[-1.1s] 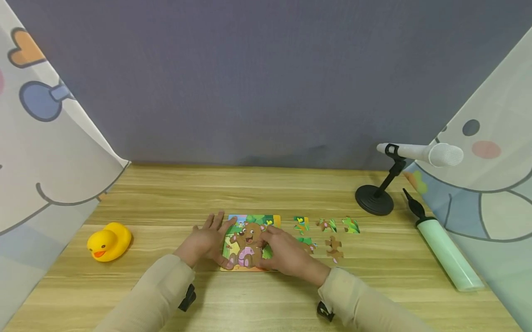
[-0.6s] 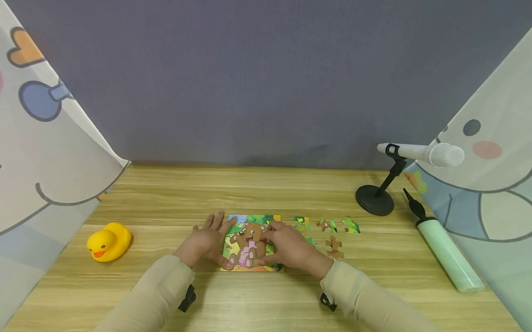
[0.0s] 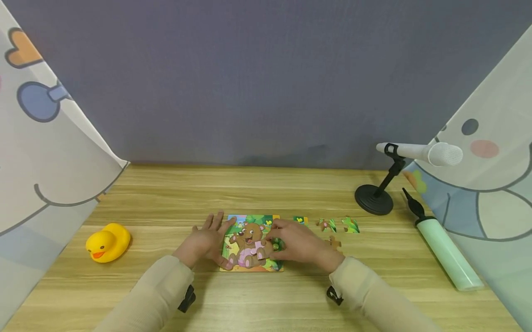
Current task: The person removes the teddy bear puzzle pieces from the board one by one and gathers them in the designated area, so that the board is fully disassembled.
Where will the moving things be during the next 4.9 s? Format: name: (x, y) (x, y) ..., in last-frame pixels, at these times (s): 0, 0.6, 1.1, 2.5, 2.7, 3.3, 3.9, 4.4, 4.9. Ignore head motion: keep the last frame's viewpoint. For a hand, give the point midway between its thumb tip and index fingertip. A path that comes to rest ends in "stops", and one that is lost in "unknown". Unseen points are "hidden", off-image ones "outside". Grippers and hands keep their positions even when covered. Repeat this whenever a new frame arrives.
puzzle piece with pink belly and brown leg: (266, 251) (296, 241) (329, 240) (359, 249) stops
right hand: (266, 255) (300, 245) (336, 244) (368, 255) (362, 249) (318, 237) (271, 240) (247, 239) (241, 238)

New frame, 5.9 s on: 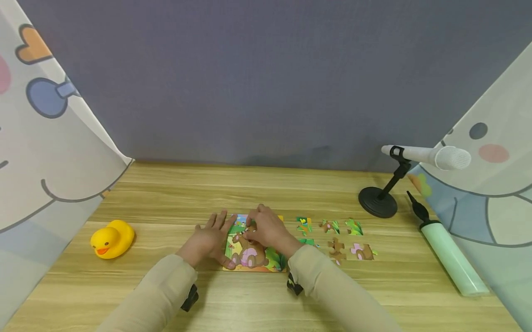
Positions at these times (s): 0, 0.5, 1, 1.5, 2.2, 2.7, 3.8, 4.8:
corner puzzle piece with blue sky: (241, 223) (243, 222) (243, 222) (248, 232) (278, 235) (303, 246) (309, 271) (309, 270)
right hand: (243, 236) (243, 233) (243, 237) (249, 238) (281, 238) (307, 252) (314, 276) (265, 245)

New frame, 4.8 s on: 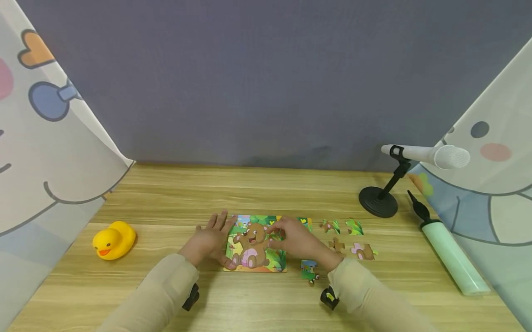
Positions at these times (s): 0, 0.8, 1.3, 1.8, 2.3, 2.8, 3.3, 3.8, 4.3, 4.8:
edge puzzle piece with bear arm: (239, 240) (239, 240) (244, 238) (242, 236) (248, 232) (251, 233) (263, 236) (291, 239) (323, 251) (342, 269)
right hand: (265, 245) (242, 248) (242, 246) (242, 239) (246, 238) (249, 239) (264, 242) (293, 244) (327, 257) (346, 277)

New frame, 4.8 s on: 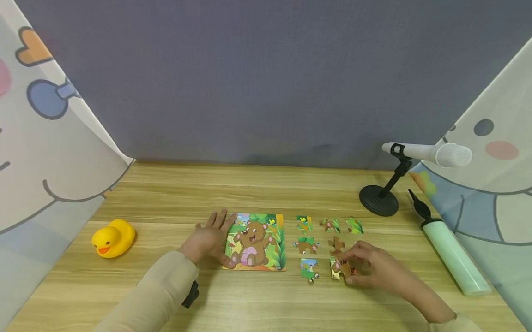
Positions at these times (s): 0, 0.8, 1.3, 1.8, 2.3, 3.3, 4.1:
yellow corner puzzle piece with bear foot: (235, 256) (235, 256) (235, 256) (235, 256) (235, 256) (238, 254) (242, 245)
right hand: (346, 276) (344, 273) (312, 264) (277, 259) (249, 259) (240, 264) (250, 250)

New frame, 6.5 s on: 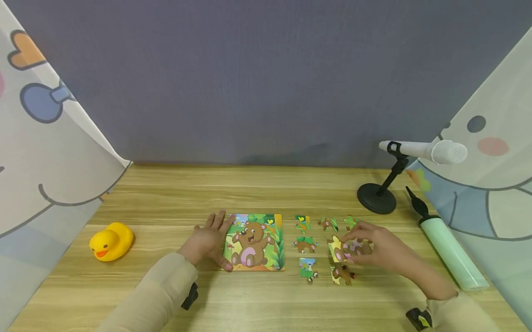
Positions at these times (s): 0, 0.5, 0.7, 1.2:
yellow corner puzzle piece with bear foot: (338, 249) (367, 268) (369, 272) hidden
right hand: (347, 256) (377, 276) (379, 282) unknown

